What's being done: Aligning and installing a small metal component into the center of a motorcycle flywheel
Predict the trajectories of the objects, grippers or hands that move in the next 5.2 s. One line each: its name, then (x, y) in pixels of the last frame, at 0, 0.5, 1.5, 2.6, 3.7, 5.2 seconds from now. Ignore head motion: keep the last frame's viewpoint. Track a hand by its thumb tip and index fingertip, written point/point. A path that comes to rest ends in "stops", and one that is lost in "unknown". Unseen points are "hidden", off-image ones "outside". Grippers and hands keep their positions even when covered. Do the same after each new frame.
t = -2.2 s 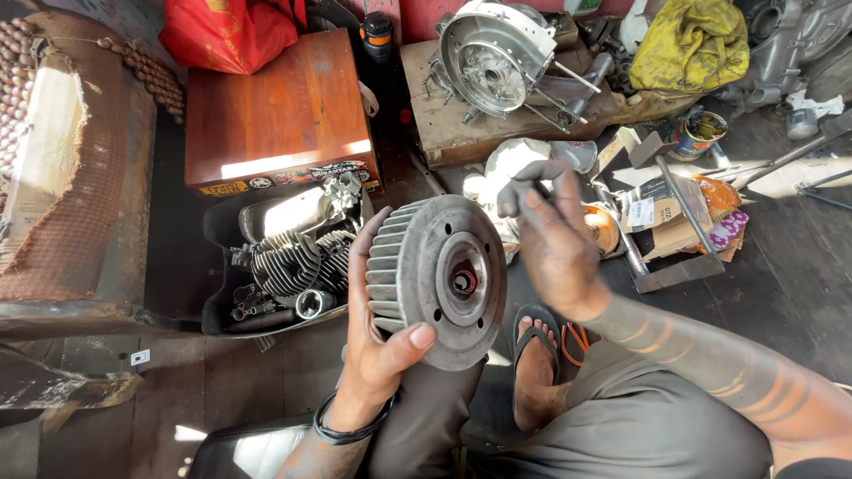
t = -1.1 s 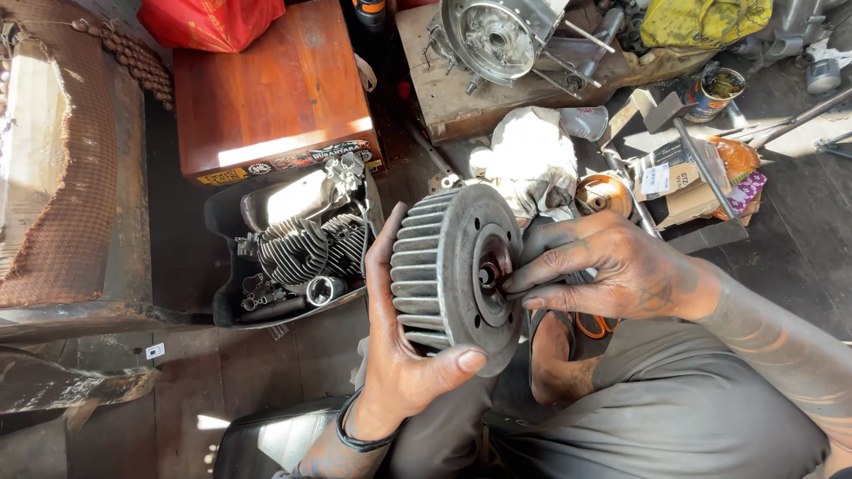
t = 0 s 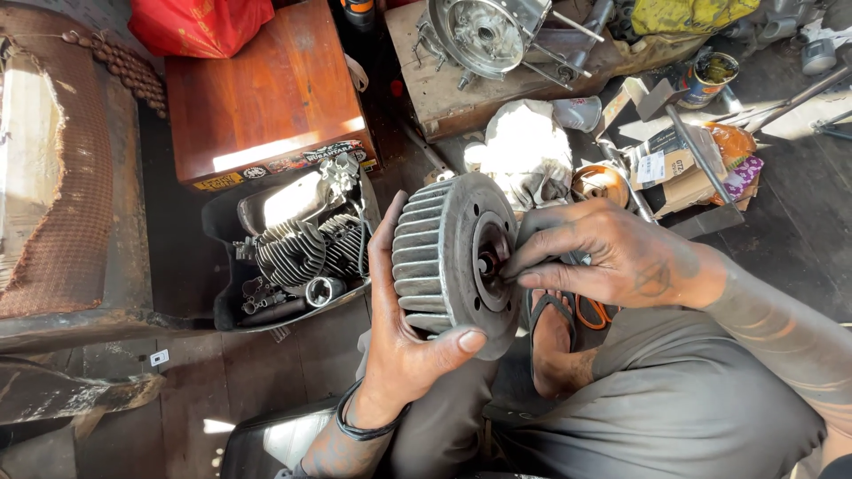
small folded piece of sandpaper: (506, 263) (509, 251) (500, 245) (503, 247) (509, 261) (486, 260)
left hand: (476, 335)/(400, 200) (479, 333)/(401, 198) (470, 334)/(394, 200) (474, 338)/(396, 200) (480, 335)/(400, 199) (458, 328)/(389, 200)
right hand: (524, 283)/(504, 281) (526, 267)/(512, 253) (521, 262)/(510, 253) (520, 262)/(507, 245) (505, 282)/(514, 250) (512, 287)/(492, 269)

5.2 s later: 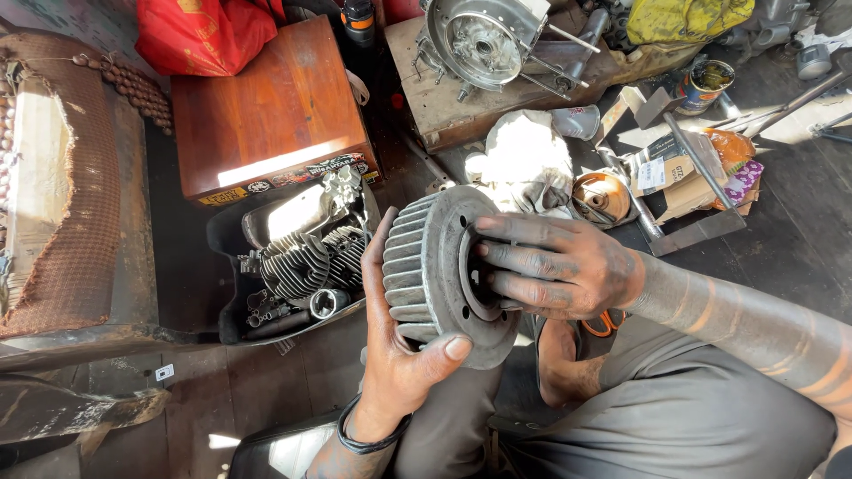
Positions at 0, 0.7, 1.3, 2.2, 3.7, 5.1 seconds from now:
ribbed metal flywheel: (450, 277) (454, 269) (467, 269) (452, 268) (452, 276) (471, 266)
small folded piece of sandpaper: (487, 273) (489, 255) (497, 241) (480, 242) (483, 254) (510, 287)
left hand: (461, 342)/(391, 215) (451, 320)/(395, 210) (468, 325)/(406, 208) (447, 319)/(392, 208) (449, 335)/(395, 212) (469, 312)/(414, 207)
right hand: (513, 299)/(493, 281) (534, 306)/(493, 287) (542, 297)/(502, 273) (527, 283)/(490, 271) (535, 297)/(490, 282) (546, 295)/(510, 289)

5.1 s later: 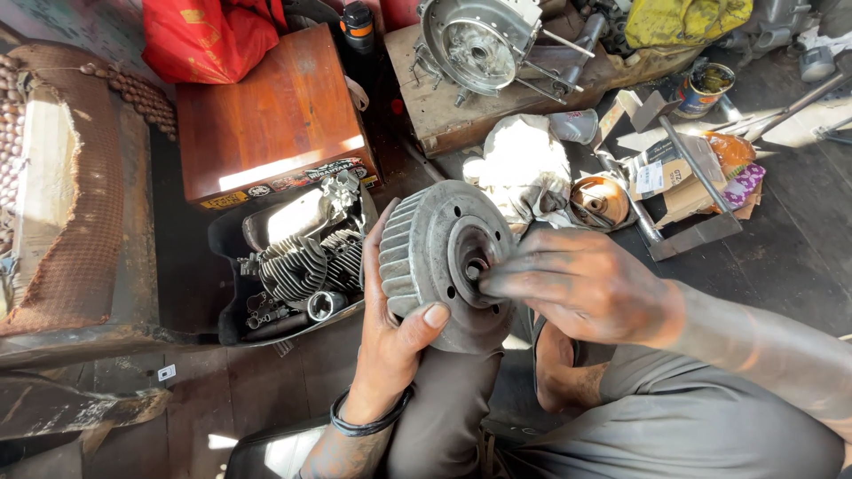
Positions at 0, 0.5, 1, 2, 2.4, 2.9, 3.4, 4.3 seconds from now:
small folded piece of sandpaper: (489, 287) (485, 292) (485, 276) (489, 300) (495, 302) (494, 280) (506, 280) (512, 291)
left hand: (441, 310)/(396, 209) (433, 310)/(392, 209) (435, 307)/(393, 209) (427, 319)/(384, 211) (434, 323)/(390, 211) (439, 324)/(390, 212) (446, 330)/(399, 210) (436, 330)/(397, 212)
right hand: (523, 295)/(488, 289) (522, 303)/(484, 297) (519, 287)/(487, 281) (518, 315)/(475, 278) (521, 320)/(486, 285) (520, 301)/(488, 264) (524, 302)/(502, 280) (528, 319)/(498, 276)

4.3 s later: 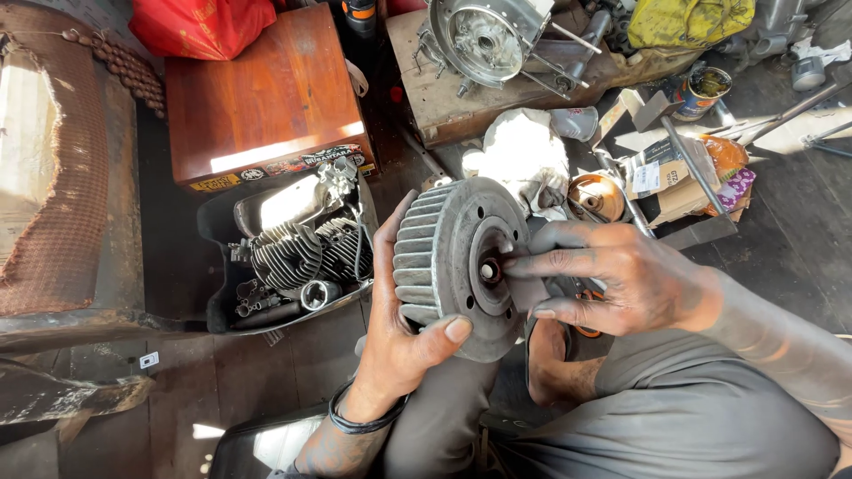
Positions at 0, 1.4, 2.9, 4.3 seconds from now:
small folded piece of sandpaper: (524, 285) (530, 295) (539, 267) (524, 283)
left hand: (459, 322)/(413, 199) (467, 334)/(420, 196) (465, 323)/(426, 194) (478, 325)/(432, 193)
right hand: (539, 314)/(510, 269) (553, 298)/(519, 290) (558, 245)/(520, 253) (545, 271)/(516, 260)

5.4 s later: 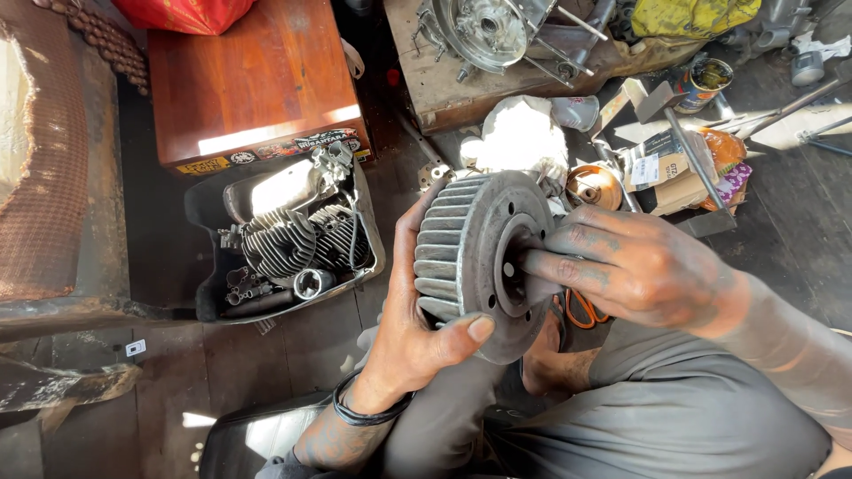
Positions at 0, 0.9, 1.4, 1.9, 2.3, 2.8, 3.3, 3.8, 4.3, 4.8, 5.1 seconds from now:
left hand: (487, 321)/(440, 189) (484, 317)/(441, 183) (474, 310)/(437, 185) (478, 302)/(439, 185) (474, 306)/(435, 184) (485, 313)/(442, 184) (481, 312)/(438, 183) (466, 315)/(433, 184) (475, 315)/(436, 186) stops
right hand: (560, 278)/(530, 259) (551, 268)/(522, 256) (562, 271)/(528, 261) (541, 264)/(517, 253) (539, 263)/(518, 254) (556, 271)/(536, 265) (539, 266)/(517, 258) (550, 275)/(522, 262) (549, 269)/(517, 259) (546, 277)/(519, 266) (546, 267)/(516, 263)

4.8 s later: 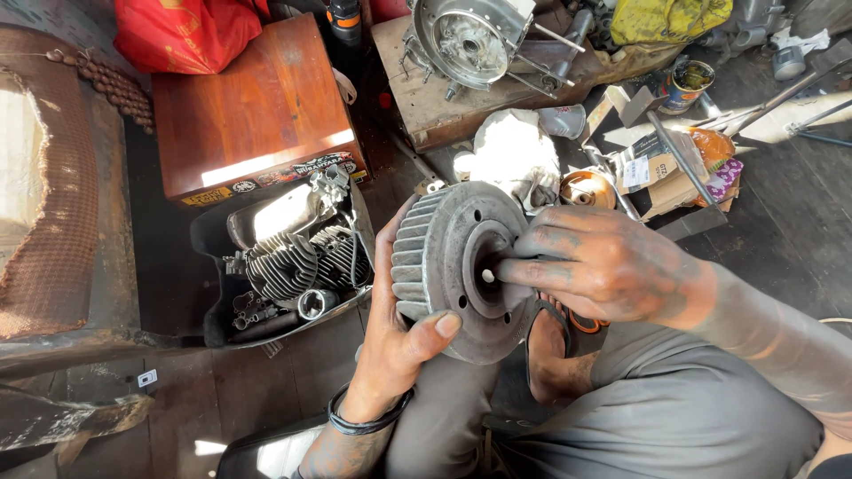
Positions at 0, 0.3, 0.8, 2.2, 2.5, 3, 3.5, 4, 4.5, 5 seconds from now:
right hand: (529, 281)/(503, 272) (529, 271)/(499, 269) (546, 280)/(511, 276) (544, 277)/(512, 275) (540, 281)/(509, 274) (545, 282)/(515, 273) (527, 288)/(506, 270) (545, 280)/(513, 273) (531, 275)/(503, 269) (530, 285)/(513, 276)

